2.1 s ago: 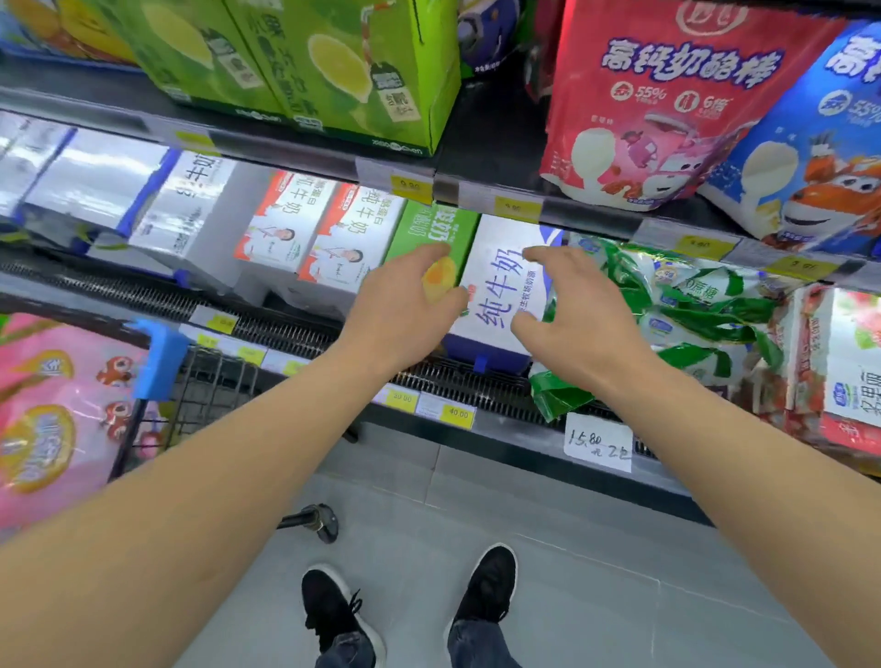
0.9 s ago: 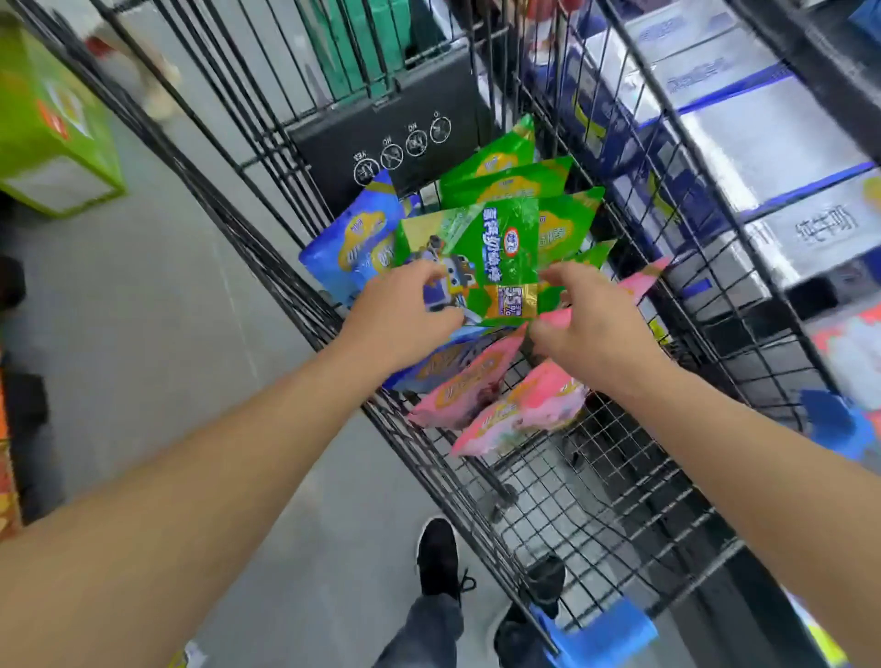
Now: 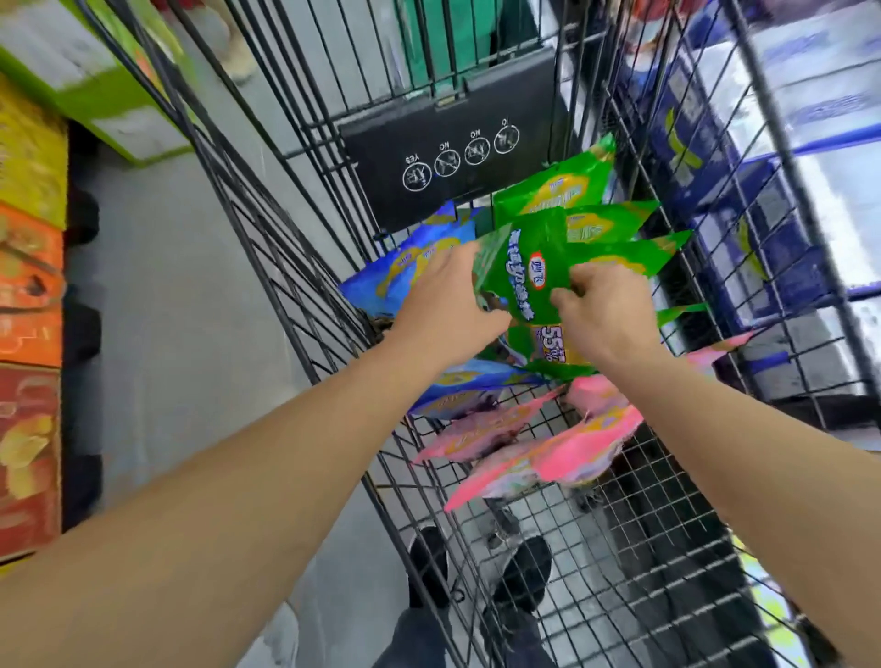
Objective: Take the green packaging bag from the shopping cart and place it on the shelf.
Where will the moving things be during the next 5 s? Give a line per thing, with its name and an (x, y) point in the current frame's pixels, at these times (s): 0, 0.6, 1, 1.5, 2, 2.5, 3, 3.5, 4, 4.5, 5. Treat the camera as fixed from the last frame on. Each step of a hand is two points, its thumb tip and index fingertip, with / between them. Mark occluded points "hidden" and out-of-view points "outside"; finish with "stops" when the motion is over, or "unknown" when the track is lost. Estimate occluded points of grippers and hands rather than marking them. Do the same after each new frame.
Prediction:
green cheese stick bag: (523, 287) (531, 295) (636, 322) outside outside hidden hidden hidden hidden hidden hidden
left hand: (503, 311)/(479, 245) (508, 298)/(498, 270) (580, 270)/(557, 292) (854, 585)/(869, 632) outside outside outside outside outside outside (768, 485)/(747, 409)
right hand: (563, 293)/(591, 310) (589, 274)/(569, 269) (706, 364)/(693, 368) outside outside unknown

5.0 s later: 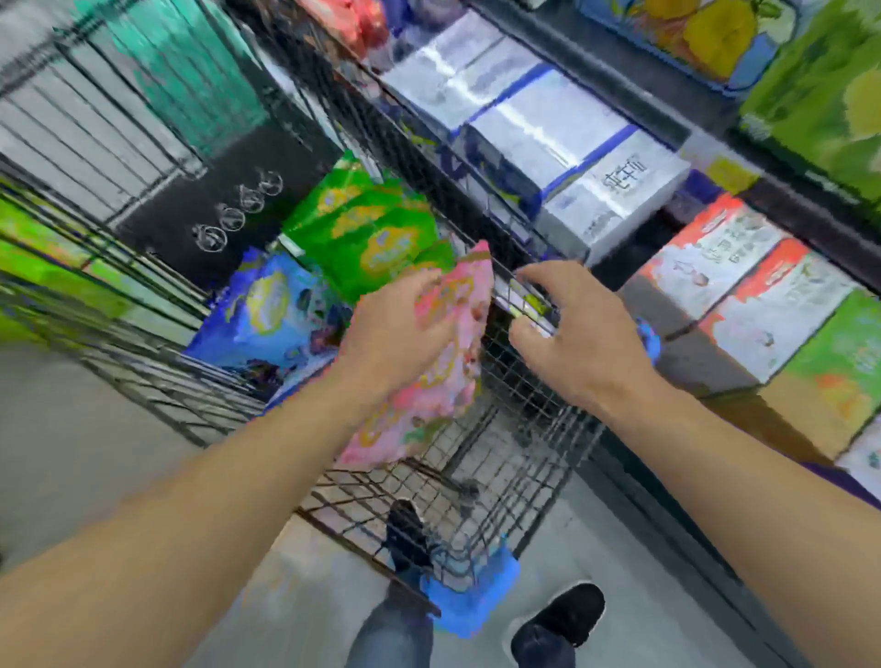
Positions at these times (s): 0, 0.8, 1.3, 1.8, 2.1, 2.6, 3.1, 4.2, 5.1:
green cheese stick bag: hidden (332, 310) (328, 304) (298, 248) (346, 227) (631, 257) outside outside outside
left hand: (466, 315)/(450, 280) (320, 327)/(322, 284) (306, 296)/(309, 296) (285, 233)/(240, 197) (305, 244)/(310, 259) (536, 260)/(553, 286) outside outside outside
right hand: (516, 323)/(515, 277) (375, 329)/(384, 333) (330, 314)/(344, 299) (338, 238)/(332, 242) (394, 223)/(384, 221) (664, 302)/(655, 309) outside outside outside

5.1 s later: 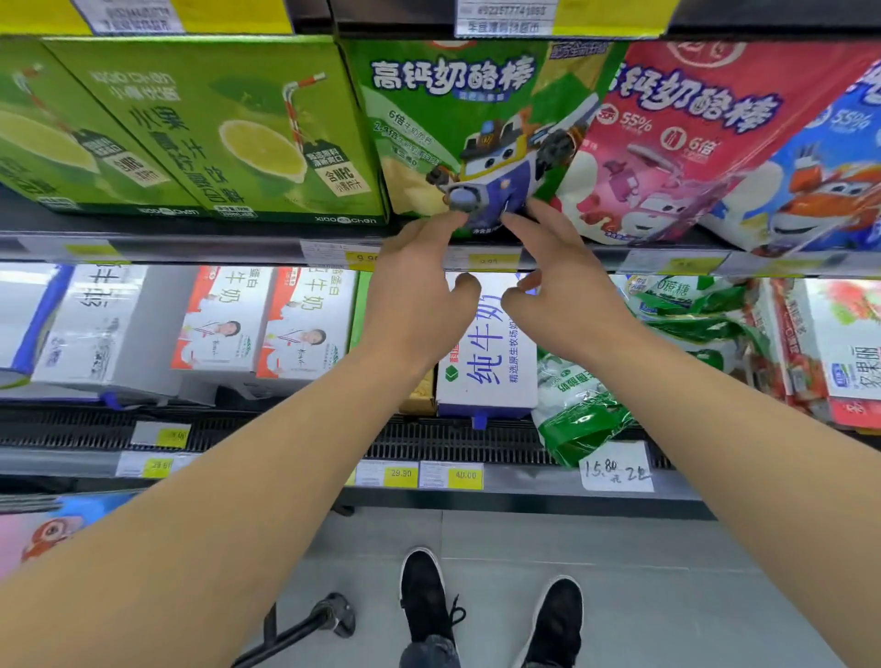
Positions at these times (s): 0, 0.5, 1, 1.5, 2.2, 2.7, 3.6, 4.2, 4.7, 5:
pink cheese stick bag: (681, 138) (699, 136) (740, 148) (684, 146) (663, 142) stops
blue cheese stick bag: (822, 172) (822, 172) (822, 172) (822, 172) (822, 172) (874, 144) (848, 143) outside outside outside
left hand: (463, 276)/(457, 209) (592, 251)/(585, 167) (621, 226)/(589, 148) (600, 247)/(565, 181) (658, 284)/(650, 213) (770, 250)/(741, 171) (821, 249)/(770, 188) (802, 283)/(787, 206) (855, 283)/(779, 194) (779, 295)/(743, 217)
right hand: (510, 292)/(503, 211) (681, 176)/(702, 171) (758, 186)/(758, 163) (702, 204)/(729, 164) (786, 249)/(827, 212) outside outside (854, 276)/(862, 190) (794, 288)/(842, 185) (795, 302)/(831, 212)

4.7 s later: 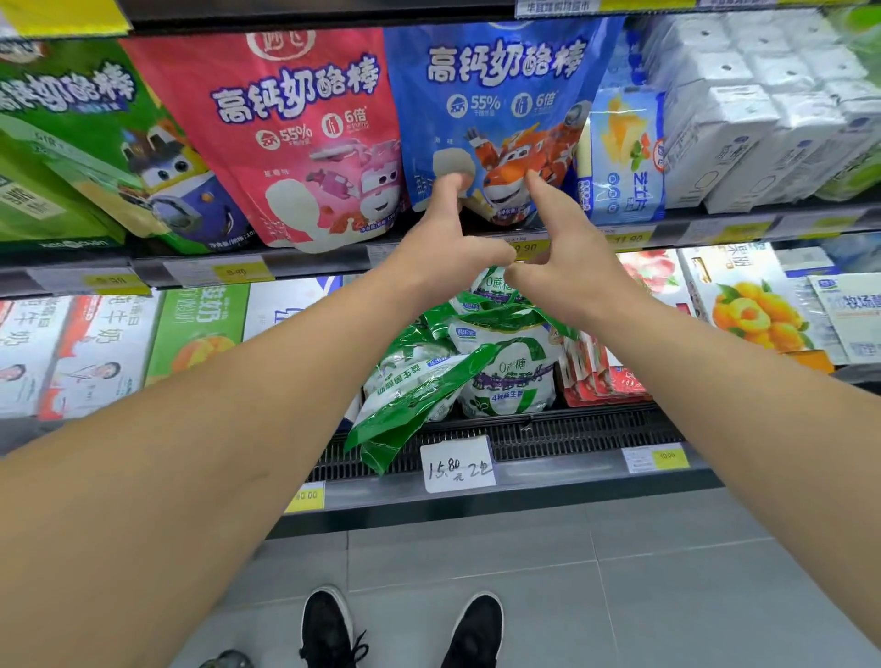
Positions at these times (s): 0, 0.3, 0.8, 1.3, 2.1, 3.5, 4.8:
pink cheese stick bag: (296, 138) (296, 138) (294, 142) (270, 147) (302, 140) (322, 136) (335, 135)
blue cheese stick bag: (498, 117) (498, 122) (482, 122) (482, 122) (482, 122) (482, 122) (520, 126)
left hand: (521, 253)/(475, 181) (472, 273)/(449, 205) (248, 166)/(240, 164) (195, 177)/(209, 183) (296, 258)/(271, 203) (343, 301)/(352, 224) (396, 255)/(348, 191)
right hand: (504, 266)/(528, 169) (506, 279)/(529, 193) (405, 249)/(404, 181) (378, 219)/(397, 147) (381, 241)/(391, 183) (470, 299)/(480, 208) (482, 197)/(557, 165)

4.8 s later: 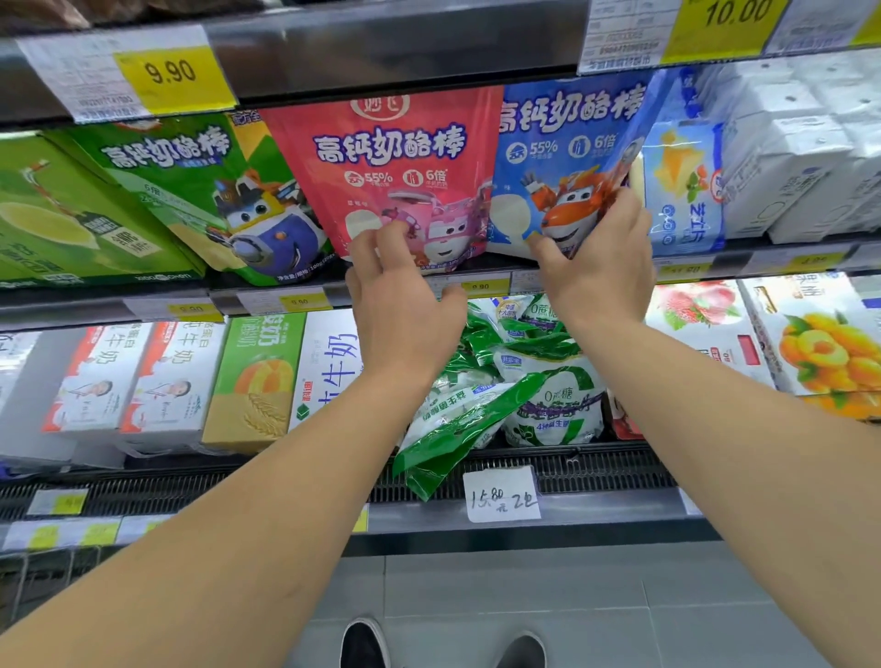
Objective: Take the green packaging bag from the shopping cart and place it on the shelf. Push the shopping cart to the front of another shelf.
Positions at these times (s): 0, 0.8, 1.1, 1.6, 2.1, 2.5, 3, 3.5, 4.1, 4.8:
green cheese stick bag: (220, 193) (220, 193) (220, 193) (220, 193) (220, 193) (220, 193) (237, 192) (234, 191) (253, 206) (253, 206)
left hand: (449, 287)/(405, 228) (442, 301)/(392, 235) (424, 298)/(365, 232) (436, 300)/(383, 231) (432, 321)/(392, 257) (325, 301)/(252, 248) (266, 272)/(207, 230) (249, 298)/(234, 254) (205, 563)/(190, 463) outside
right hand: (533, 231)/(609, 198) (554, 263)/(616, 221) (530, 229)/(610, 195) (545, 228)/(610, 190) (550, 249)/(590, 228) (483, 285)/(517, 238) (392, 279)/(446, 229) (392, 287)/(460, 229) (322, 588)/(380, 460) outside

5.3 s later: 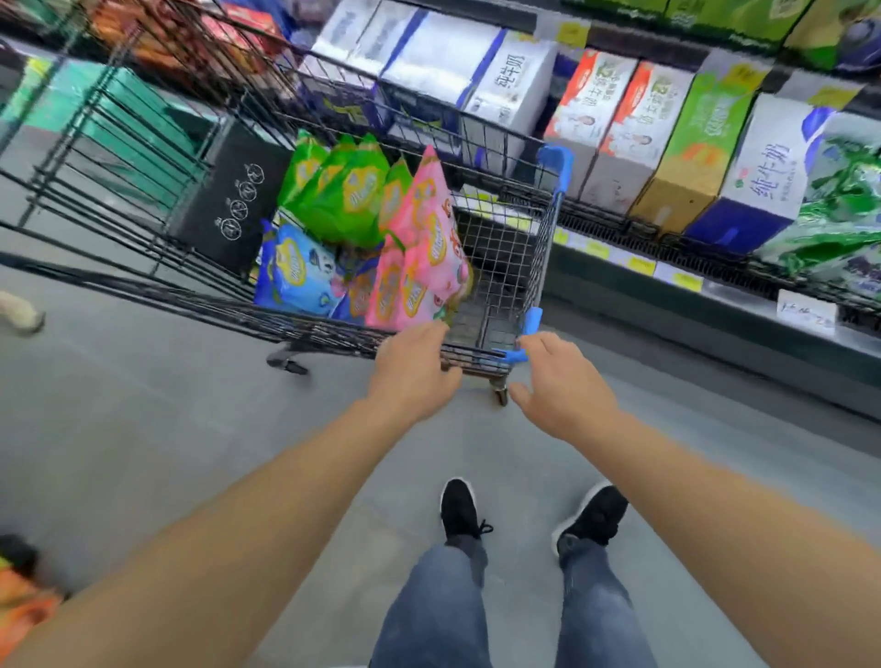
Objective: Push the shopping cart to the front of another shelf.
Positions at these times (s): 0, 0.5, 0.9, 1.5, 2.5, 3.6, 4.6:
black wire shopping cart: (337, 227) (336, 226) (342, 235) (420, 285) (707, 447) (842, 480) outside
left hand: (457, 369)/(445, 340) (422, 337)/(422, 339) (431, 343)/(428, 351) (518, 417)/(516, 424) outside/(863, 662) outside outside
right hand: (517, 384)/(523, 352) (476, 348)/(481, 364) (484, 361)/(487, 375) (574, 430)/(569, 441) outside outside outside

